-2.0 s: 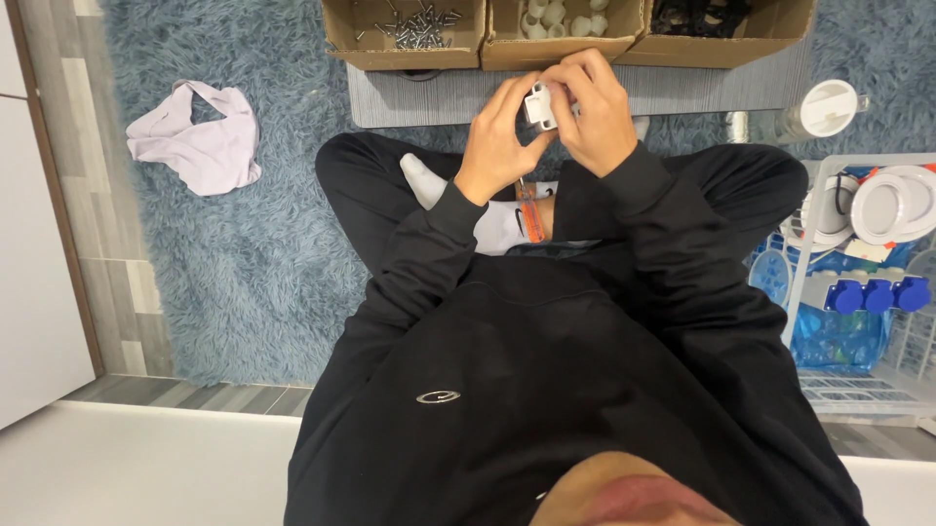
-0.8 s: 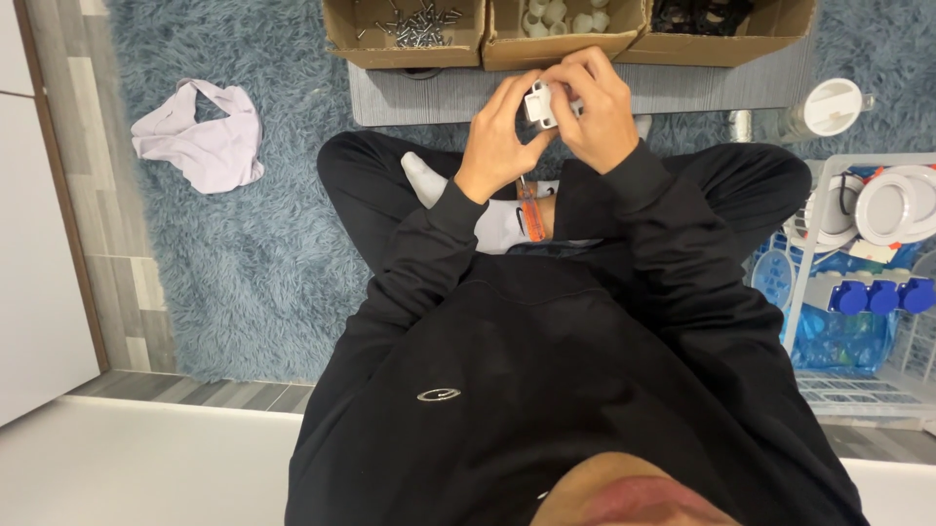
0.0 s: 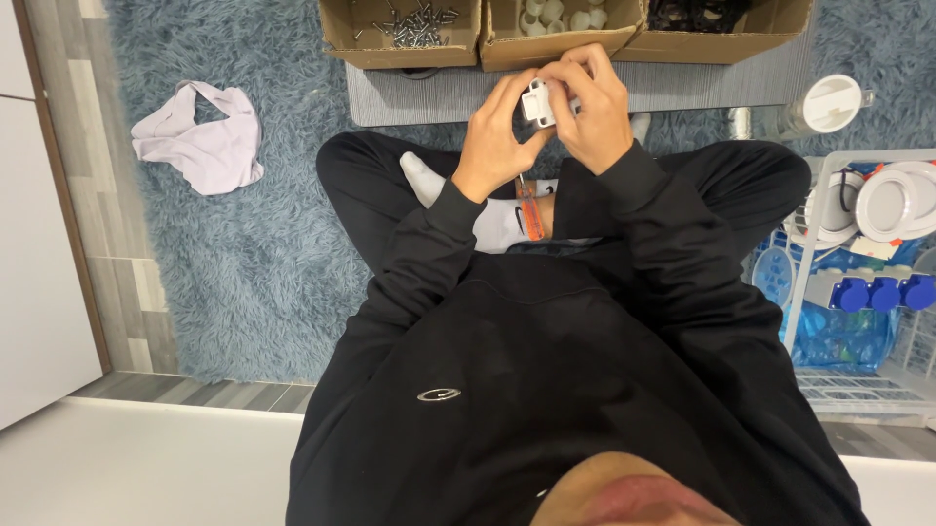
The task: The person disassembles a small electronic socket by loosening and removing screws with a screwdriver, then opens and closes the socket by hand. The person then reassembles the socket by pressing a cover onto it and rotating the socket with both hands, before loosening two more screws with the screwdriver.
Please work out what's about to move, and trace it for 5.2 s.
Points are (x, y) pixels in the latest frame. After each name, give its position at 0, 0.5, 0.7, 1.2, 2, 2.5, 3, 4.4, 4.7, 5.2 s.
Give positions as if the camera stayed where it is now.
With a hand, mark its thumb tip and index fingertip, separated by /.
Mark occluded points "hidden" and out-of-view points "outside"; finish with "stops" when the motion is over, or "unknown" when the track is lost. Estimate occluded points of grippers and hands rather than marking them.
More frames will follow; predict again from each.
right hand: (553, 76)/(542, 75) (556, 78)/(543, 76) (554, 79)/(542, 78) (552, 80)/(539, 78) (553, 78)/(538, 76) (553, 78)/(540, 75) (552, 77)/(539, 74) (554, 76)/(542, 75) (554, 78)/(544, 77) (569, 109)/(558, 110)

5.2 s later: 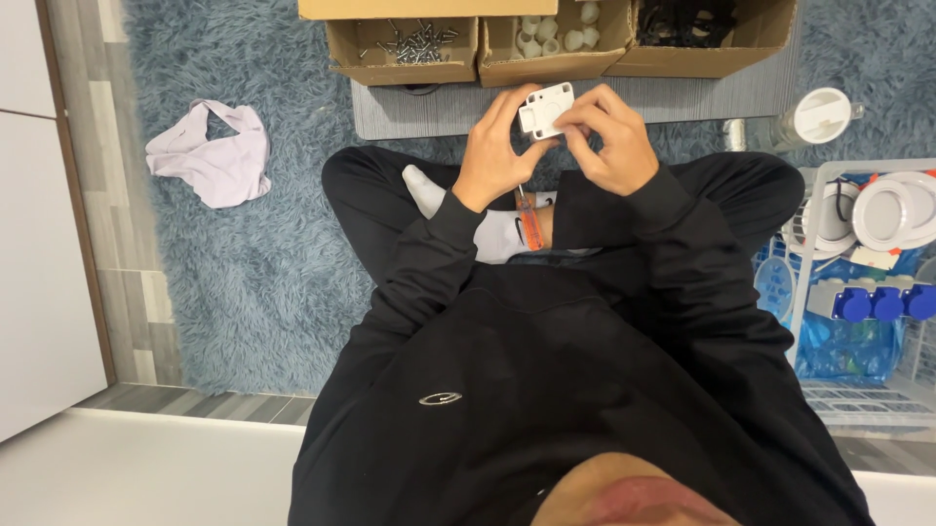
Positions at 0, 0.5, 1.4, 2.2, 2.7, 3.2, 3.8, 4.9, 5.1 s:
white socket housing: (547, 113) (545, 114) (509, 178) (530, 186) (528, 192) (527, 185) (526, 184) (524, 193) (531, 188)
left hand: (553, 139)/(538, 90) (551, 139)/(537, 92) (511, 191)/(507, 155) (518, 198)/(516, 145) (518, 202)/(519, 152) (530, 220)/(519, 159) (522, 213)/(520, 167) (511, 192)/(522, 160) (530, 221)/(523, 160)
right hand: (568, 122)/(558, 123) (574, 118)/(567, 115) (592, 117)/(587, 105) (538, 215)/(532, 163) (533, 216)/(528, 168) (537, 203)/(538, 149) (539, 195)/(535, 149) (534, 218)/(526, 174) (544, 196)/(542, 145)

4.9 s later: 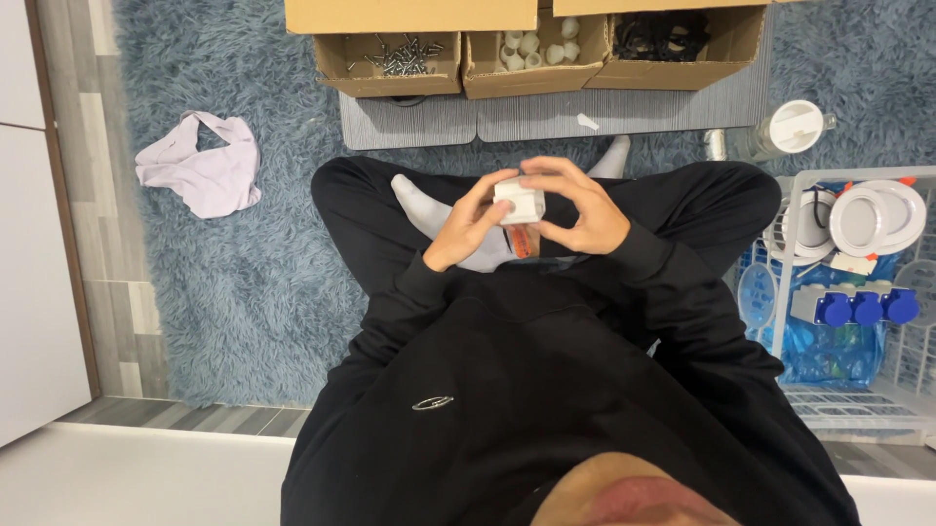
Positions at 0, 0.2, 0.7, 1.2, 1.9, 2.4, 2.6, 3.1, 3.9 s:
left hand: (504, 199)/(515, 168) (524, 227)/(516, 168) (509, 198)/(521, 172) (521, 224)/(508, 165) (509, 209)/(504, 162) (520, 224)/(504, 157) (501, 196)/(508, 157) (515, 211)/(513, 160) (522, 219)/(511, 162)
right hand: (528, 224)/(519, 181) (537, 202)/(535, 154) (527, 217)/(521, 182) (529, 212)/(525, 171) (538, 202)/(528, 170) (536, 202)/(533, 158) (530, 214)/(526, 169) (538, 199)/(535, 164) (532, 217)/(534, 163)

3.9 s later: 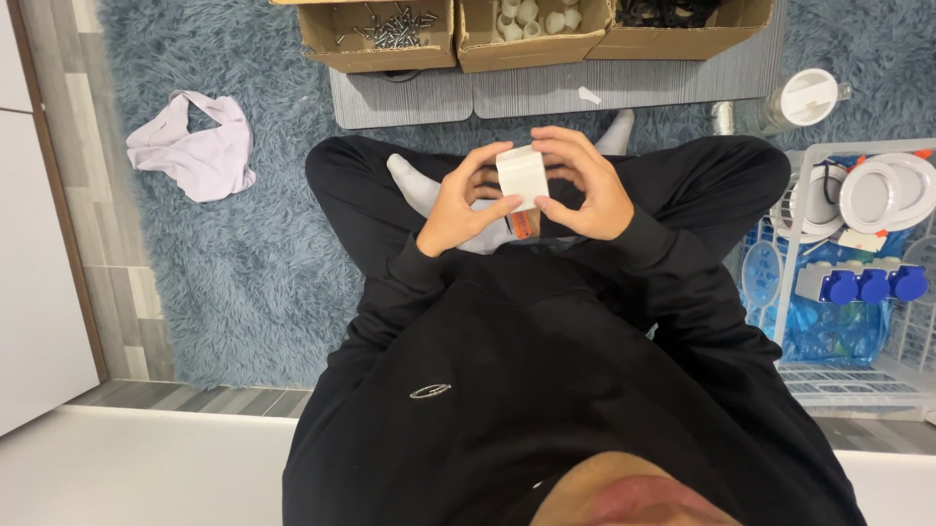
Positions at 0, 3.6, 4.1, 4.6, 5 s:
white socket with blue lid: (829, 283) (804, 103) (415, 64) stops
left hand: (522, 202)/(510, 142) (501, 156)/(500, 153) (424, 94)/(414, 55) (432, 83)/(440, 62) (443, 76)/(424, 74)
right hand: (532, 200)/(534, 143) (796, 122)/(842, 133) (446, 110)/(448, 72) (443, 108)/(444, 62) (443, 108)/(442, 61)

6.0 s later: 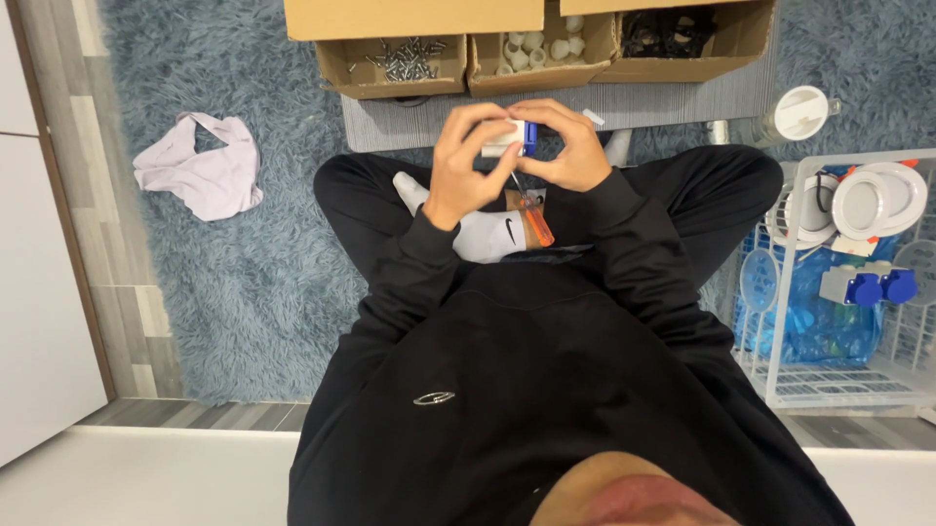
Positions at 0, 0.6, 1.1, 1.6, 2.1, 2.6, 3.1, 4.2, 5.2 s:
orange-handled screwdriver: (528, 209) (528, 209) (528, 209) (528, 209) (528, 209) (524, 205) (580, 170) (635, 154) (623, 160)
round white cable grommet: (494, 137) (496, 133) (495, 130) (529, 53) hidden hidden hidden hidden hidden
left hand: (516, 138)/(512, 131) (512, 138)/(500, 117) (503, 136)/(501, 119) (521, 71)/(528, 69) (535, 145)/(522, 116) (530, 141)/(518, 116) (527, 146)/(516, 117) (524, 148)/(517, 116) (514, 149)/(516, 115)
right hand: (507, 155)/(509, 115) (505, 158)/(509, 115) (505, 159)/(507, 114) (502, 160)/(510, 112) (510, 146)/(510, 100) (520, 243)/(518, 203) (595, 176)/(586, 170) (701, 153)/(695, 148) (676, 138)/(653, 158)

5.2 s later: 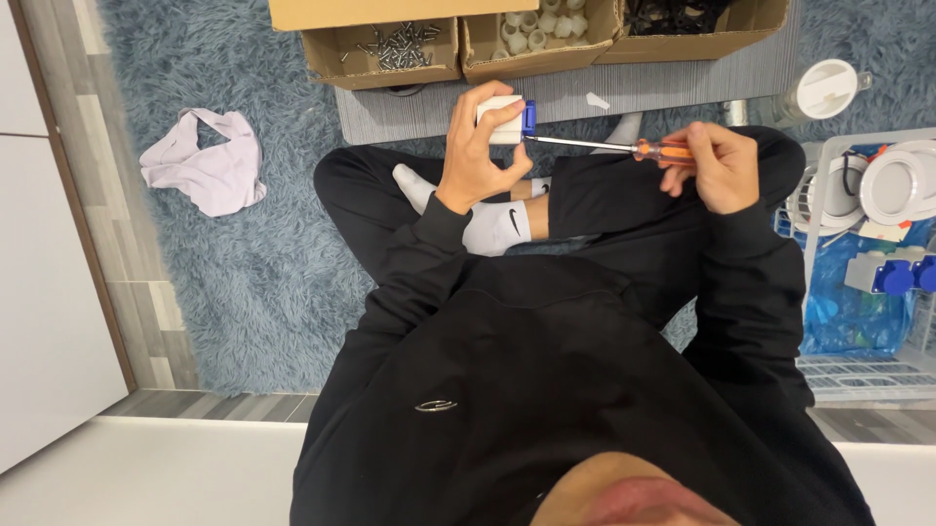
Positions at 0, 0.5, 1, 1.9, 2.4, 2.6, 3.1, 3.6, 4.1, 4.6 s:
orange-handled screwdriver: (635, 148) (636, 141) (638, 137) (637, 139) (638, 139) (639, 134) (639, 137) (639, 138) (639, 138) (641, 130)
right hand: (690, 123)/(666, 145) (690, 123)/(669, 126) (684, 132)/(678, 118) (680, 129)/(680, 115) (687, 120)/(683, 116) (684, 135)/(697, 118) (686, 130)/(690, 110) (690, 119)/(683, 111) (692, 122)/(675, 116) (682, 137)/(694, 118)

